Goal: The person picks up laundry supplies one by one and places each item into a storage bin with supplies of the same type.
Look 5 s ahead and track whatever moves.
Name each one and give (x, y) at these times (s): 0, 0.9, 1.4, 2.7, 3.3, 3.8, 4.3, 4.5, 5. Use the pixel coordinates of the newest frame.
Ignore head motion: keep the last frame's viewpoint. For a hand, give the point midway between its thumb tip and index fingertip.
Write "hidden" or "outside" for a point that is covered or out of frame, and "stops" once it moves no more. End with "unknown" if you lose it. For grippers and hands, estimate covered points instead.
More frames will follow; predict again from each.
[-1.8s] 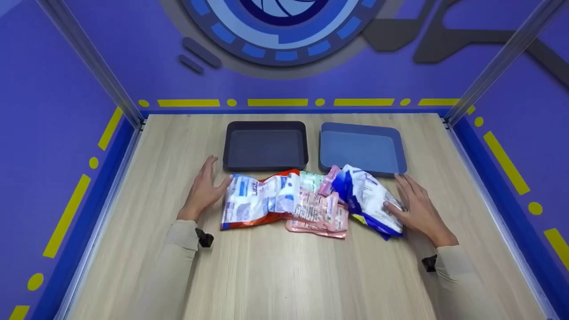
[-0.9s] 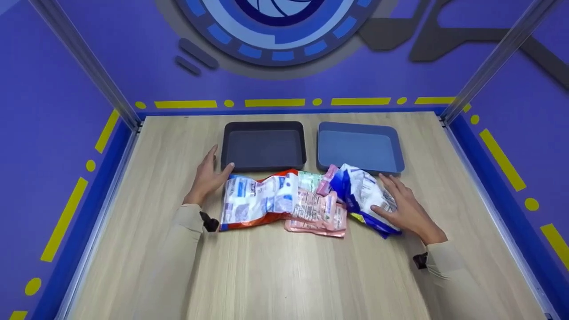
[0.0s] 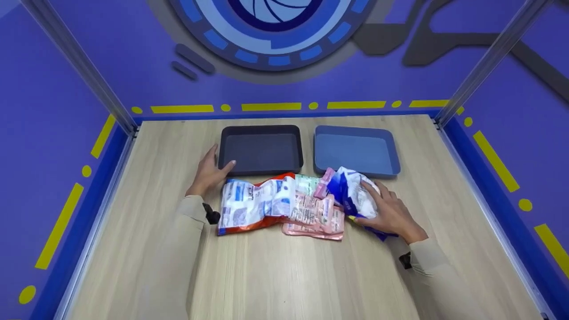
right hand: (360, 203) (359, 204) (358, 203) (366, 201) (365, 200) (367, 201) (368, 200) stops

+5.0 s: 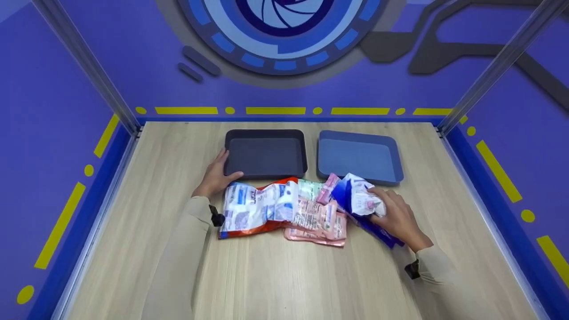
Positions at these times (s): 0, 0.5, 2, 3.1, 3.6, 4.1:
blue and white detergent pouch: (364, 204) (364, 203) (366, 198) (360, 188) (355, 183) (349, 180)
right hand: (374, 206) (375, 205) (377, 199) (372, 189) (366, 184) (360, 182)

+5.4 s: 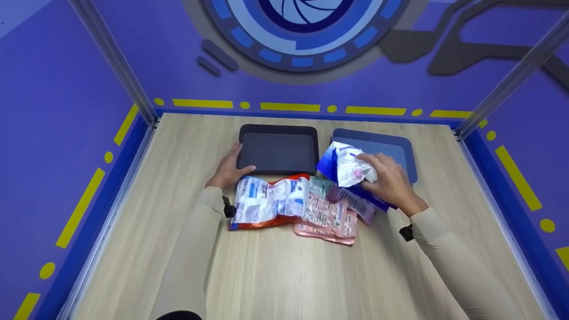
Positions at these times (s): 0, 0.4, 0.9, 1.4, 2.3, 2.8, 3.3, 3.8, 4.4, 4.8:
blue and white detergent pouch: (353, 172) (349, 169) (339, 165) (331, 162) (321, 159) (314, 156) (308, 154) (306, 151) (301, 149) (297, 146)
right hand: (362, 173) (358, 169) (348, 166) (341, 162) (330, 158) (323, 156) (318, 153) (315, 151) (310, 148) (305, 145)

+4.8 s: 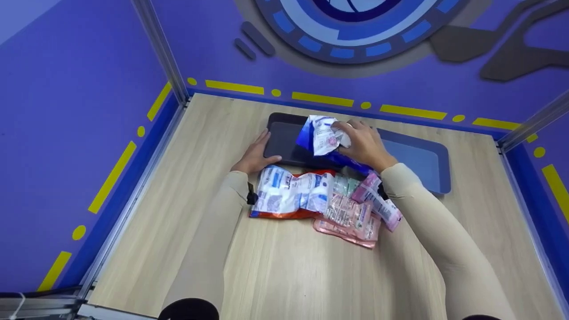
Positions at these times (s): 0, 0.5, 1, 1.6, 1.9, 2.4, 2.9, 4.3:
blue and white detergent pouch: (327, 141) (322, 138) (315, 136) (309, 133) (305, 133) (301, 134) (301, 139) (303, 139)
right hand: (336, 141) (331, 138) (324, 135) (316, 133) (312, 134) stops

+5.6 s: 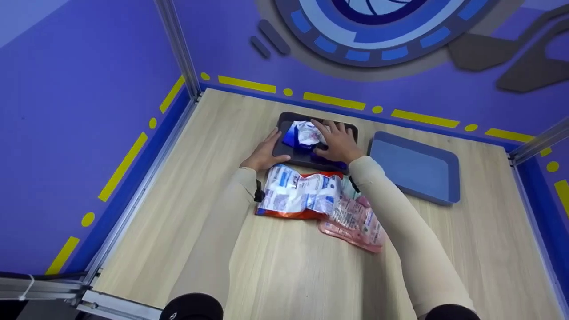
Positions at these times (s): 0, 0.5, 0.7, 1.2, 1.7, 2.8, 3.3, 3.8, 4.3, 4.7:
right hand: (315, 140) (312, 145) (312, 149) (310, 161) (307, 169) (299, 184) (296, 189) (295, 193) (293, 197) (293, 200)

